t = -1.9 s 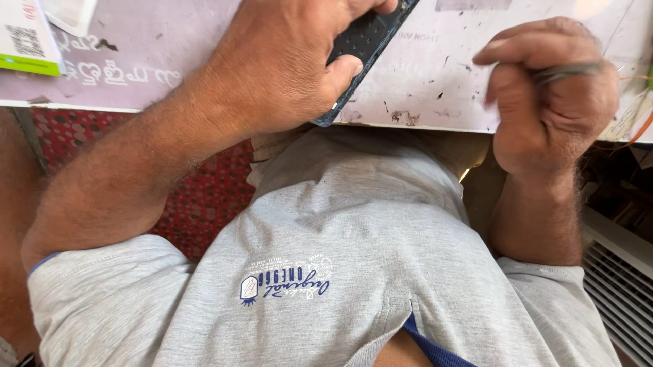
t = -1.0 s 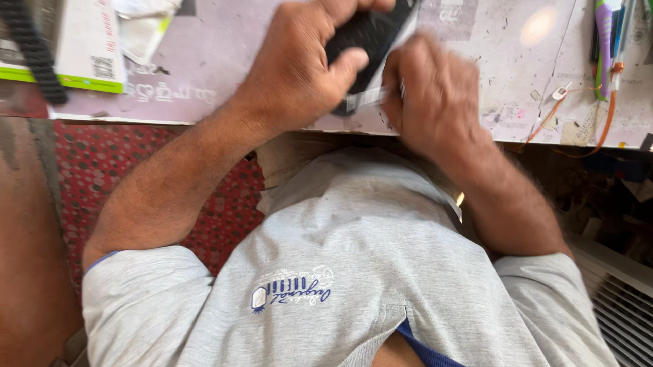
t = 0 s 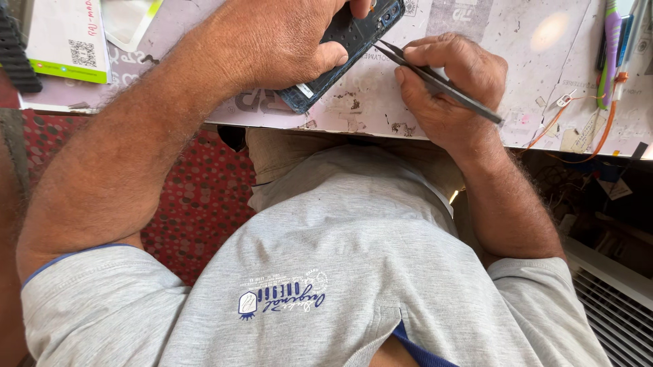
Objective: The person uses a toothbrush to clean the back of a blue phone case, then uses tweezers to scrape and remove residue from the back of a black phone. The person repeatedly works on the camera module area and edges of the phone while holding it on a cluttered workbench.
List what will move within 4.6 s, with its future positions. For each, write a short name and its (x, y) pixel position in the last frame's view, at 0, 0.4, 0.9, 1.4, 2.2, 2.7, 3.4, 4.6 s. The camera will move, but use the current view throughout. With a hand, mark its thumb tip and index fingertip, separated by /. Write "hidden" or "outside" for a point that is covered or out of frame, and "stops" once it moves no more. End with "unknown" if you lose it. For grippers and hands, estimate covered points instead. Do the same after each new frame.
black phone with blue frame: (333, 43) (333, 45) (338, 46) (341, 55) (326, 46) (327, 50) stops
metal tweezers: (439, 82) (446, 80) (449, 89) (459, 94) (462, 89) (455, 86) (457, 86) (462, 84)
left hand: (343, 50)/(358, 11) (334, 55)/(352, 22) (340, 59)/(361, 20) (338, 73)/(357, 36) (337, 65)/(349, 26) (341, 64)/(356, 24) stops
right hand: (402, 65)/(413, 56) (416, 60)/(422, 59) (419, 58)/(431, 61) (419, 70)/(434, 74) (423, 65)/(432, 70) (417, 61)/(432, 66) (418, 61)/(436, 67) (425, 60)/(438, 69)

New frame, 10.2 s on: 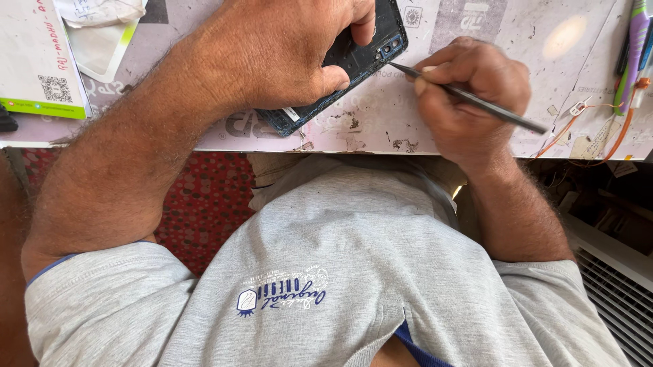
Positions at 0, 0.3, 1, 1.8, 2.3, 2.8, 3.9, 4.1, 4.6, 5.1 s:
black phone with blue frame: (329, 60) (329, 59) (328, 57) (327, 58) (321, 53) (320, 44) (319, 46) (318, 48) (320, 49) (324, 48)
metal tweezers: (465, 96) (462, 98) (460, 94) (474, 91) (407, 76) (409, 90) (413, 119) (422, 118) (423, 117) (433, 110)
left hand: (341, 73)/(357, 32) (342, 72)/(358, 31) (341, 71)/(358, 30) (338, 72)/(354, 34) (341, 63)/(355, 25) stops
right hand: (430, 66)/(445, 74) (421, 75)/(434, 81) (422, 70)/(435, 77) (426, 67)/(446, 74) (376, 54)/(390, 62) (392, 86)/(391, 86) (394, 96)/(404, 96) (400, 90)/(409, 92) (406, 85)/(414, 95) (411, 84)/(419, 96)

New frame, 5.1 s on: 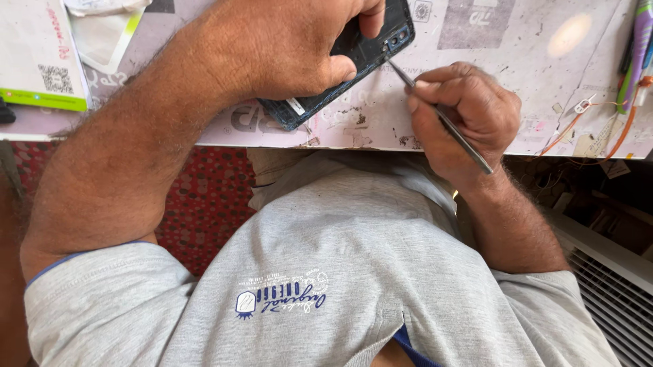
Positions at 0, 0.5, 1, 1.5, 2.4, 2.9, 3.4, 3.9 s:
metal tweezers: (440, 115) (447, 113) (439, 122) (440, 120) (443, 116) (387, 189) (420, 162) (367, 183)
right hand: (418, 90)/(426, 101) (423, 87)/(432, 99) (423, 88)/(431, 100) (414, 96)/(429, 104) (412, 99)/(422, 111) (346, 151)/(347, 91) (359, 149)/(351, 122) (345, 163)/(347, 146)

